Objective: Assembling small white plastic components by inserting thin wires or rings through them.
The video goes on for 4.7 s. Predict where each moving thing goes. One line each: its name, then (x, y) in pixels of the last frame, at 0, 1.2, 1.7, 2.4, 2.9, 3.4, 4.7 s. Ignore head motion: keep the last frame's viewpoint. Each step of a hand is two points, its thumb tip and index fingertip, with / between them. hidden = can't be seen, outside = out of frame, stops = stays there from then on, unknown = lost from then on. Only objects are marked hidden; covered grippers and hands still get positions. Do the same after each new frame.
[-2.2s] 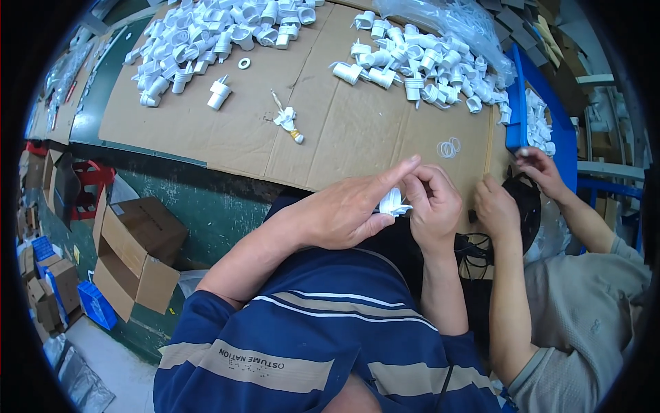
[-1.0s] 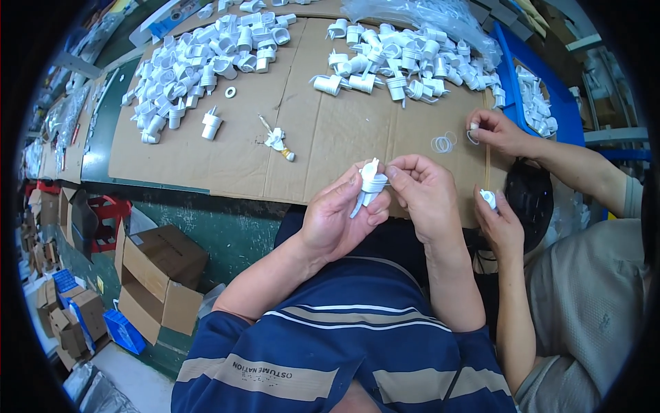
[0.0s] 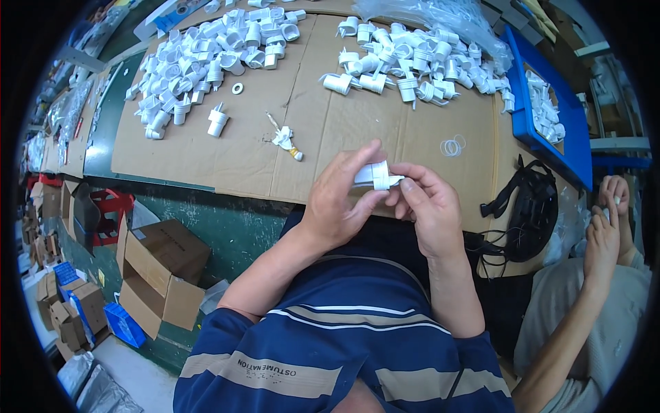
white plastic component: (375, 176) (389, 188) (399, 190) hidden hidden hidden hidden
white plastic component: (337, 83) (337, 83) (337, 83) (337, 83) (341, 86) (358, 95) (387, 163)
left hand: (380, 191)/(380, 146) (380, 197)/(388, 168) (388, 197)/(398, 181) (378, 172)/(384, 147) (341, 103)/(345, 78) (357, 115)/(353, 92) (391, 177)/(397, 147)
right hand: (400, 188)/(390, 173) (395, 205)/(398, 170) (404, 203)/(410, 173) (549, 124)/(556, 126) (456, 157)/(456, 149) (457, 152)/(455, 150) (408, 167)/(403, 160)

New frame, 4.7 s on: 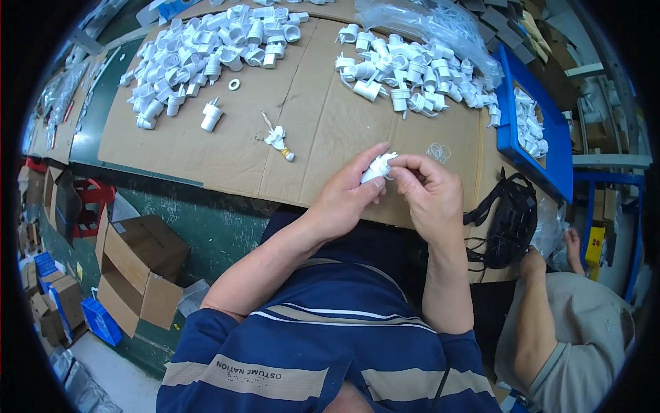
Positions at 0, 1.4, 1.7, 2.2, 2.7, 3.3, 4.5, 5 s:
white plastic component: (376, 169) (374, 168) (383, 172) (386, 178) (381, 197) (383, 218) (393, 219) (386, 198)
thin translucent rubber ring: hidden (386, 175) (395, 172) (402, 173) (406, 180) (405, 200) (396, 235) (396, 207)
left hand: (380, 183)/(386, 154) (375, 178)/(383, 152) (375, 174)/(391, 154) (375, 182)/(391, 165) (383, 210)/(394, 170) (385, 234)/(401, 193) (383, 227)/(399, 203) (371, 194)/(389, 183)
right hand: (397, 174)/(392, 167) (399, 185)/(398, 175) (403, 175)/(403, 169) (411, 170)/(410, 162) (417, 178)/(417, 171) (411, 195)/(411, 191) (399, 226)/(398, 211) (403, 205)/(401, 200)

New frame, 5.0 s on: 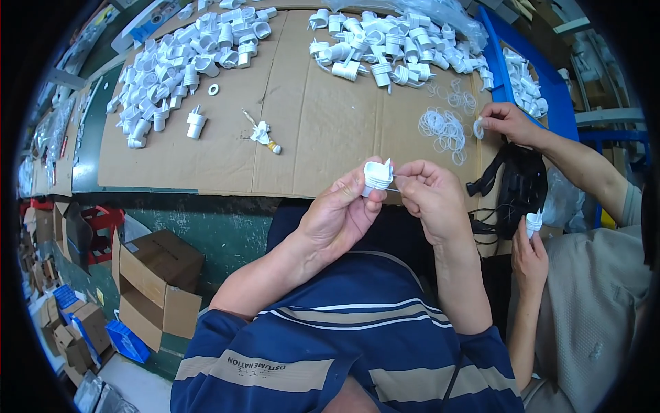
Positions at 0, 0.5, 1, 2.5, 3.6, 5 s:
white plastic component: (377, 177) (373, 178) (375, 188) (380, 204) (376, 191) hidden
left hand: (362, 175)/(382, 161) (358, 174)/(378, 160) (365, 195)/(381, 171) (381, 218)/(376, 203) (383, 212)/(370, 188) (350, 150)/(365, 140)
right hand: (400, 183)/(397, 177) (393, 174)/(389, 170) (389, 172)/(384, 168) (398, 198)/(391, 188) (390, 201)/(381, 172) (443, 141)/(442, 132)

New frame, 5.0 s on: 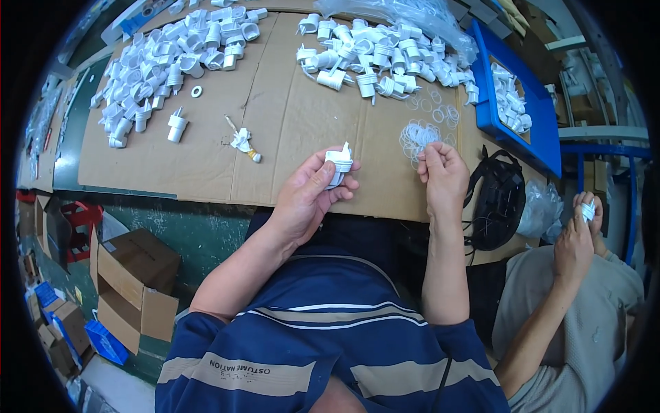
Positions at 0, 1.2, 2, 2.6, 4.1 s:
white plastic component: (338, 165) (347, 180) (341, 181) (343, 177) (350, 199)
thin translucent rubber ring: (421, 153) hidden (359, 185) (357, 182) (366, 181)
left hand: (333, 162)/(349, 151) (357, 193)/(359, 163) (349, 187)/(355, 165) (335, 179)/(348, 163) (344, 207)/(352, 176)
right hand: (426, 156)/(426, 147) (365, 179)/(360, 172) (364, 175)/(360, 169) (369, 181)/(368, 176) (375, 177)/(375, 171)

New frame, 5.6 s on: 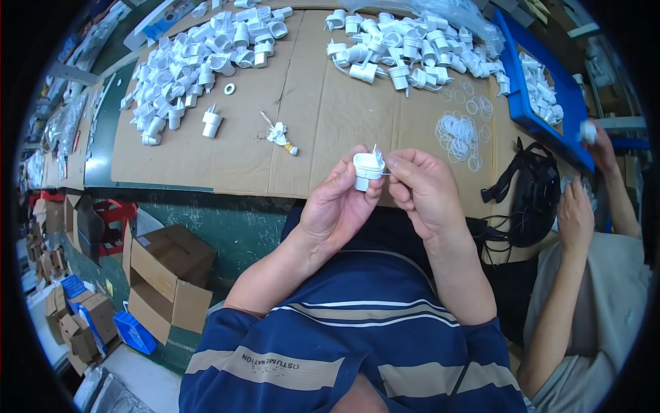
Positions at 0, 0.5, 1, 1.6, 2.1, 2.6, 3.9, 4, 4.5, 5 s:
white plastic component: (367, 169) (365, 166) (354, 162) (375, 154) (522, 71) hidden hidden hidden hidden hidden
white plastic component: (419, 78) (419, 78) (419, 78) (419, 78) (419, 78) (419, 78) (428, 94) (420, 112) (371, 145) (376, 152)
left hand: (352, 166)/(367, 147) (348, 163)/(364, 146) (342, 157)/(365, 149) (361, 167)/(361, 145) (368, 152)/(372, 135) (361, 151)/(367, 140) (375, 151)/(380, 139) (378, 147)/(382, 133) (371, 143)/(377, 127) (379, 155)/(383, 135)
right hand: (391, 160)/(385, 163) (393, 155)/(387, 158) (377, 169)/(370, 162) (379, 167)/(380, 145) (508, 79)/(500, 75) (435, 149)/(438, 135) (427, 111)/(430, 91) (419, 133)/(424, 113) (473, 172)/(473, 164) (469, 151)/(467, 147)

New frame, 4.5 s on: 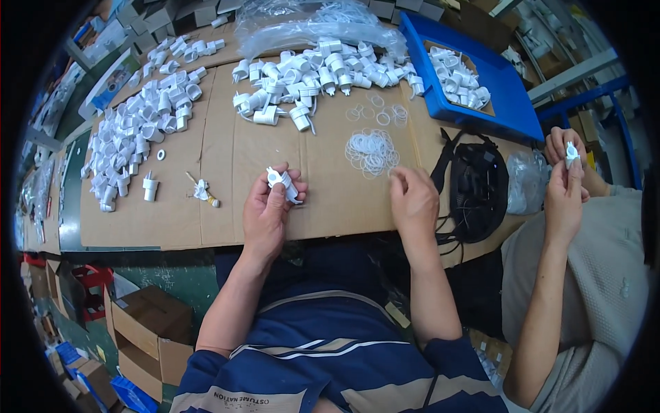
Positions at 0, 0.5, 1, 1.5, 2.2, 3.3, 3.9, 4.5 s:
white plastic component: (282, 184) (286, 190) (289, 189) (290, 188) (289, 186) (298, 193) (290, 189) (284, 194)
thin translucent rubber ring: hidden hidden hidden hidden (372, 148) hidden (300, 193) (300, 186)
left hand: (281, 182)/(287, 165) (289, 191)/(292, 172) (295, 191)/(298, 172) (295, 192)/(297, 170) (293, 193)/(290, 170) (309, 202)/(304, 173) (294, 196)/(296, 172) (279, 197)/(294, 178)
right hand: (396, 183)/(396, 175) (389, 163)/(387, 160) (387, 153)/(385, 148) (380, 156)/(384, 156) (376, 156)/(374, 152) (312, 189)/(309, 185) (310, 189)/(309, 185) (306, 187)/(307, 180)

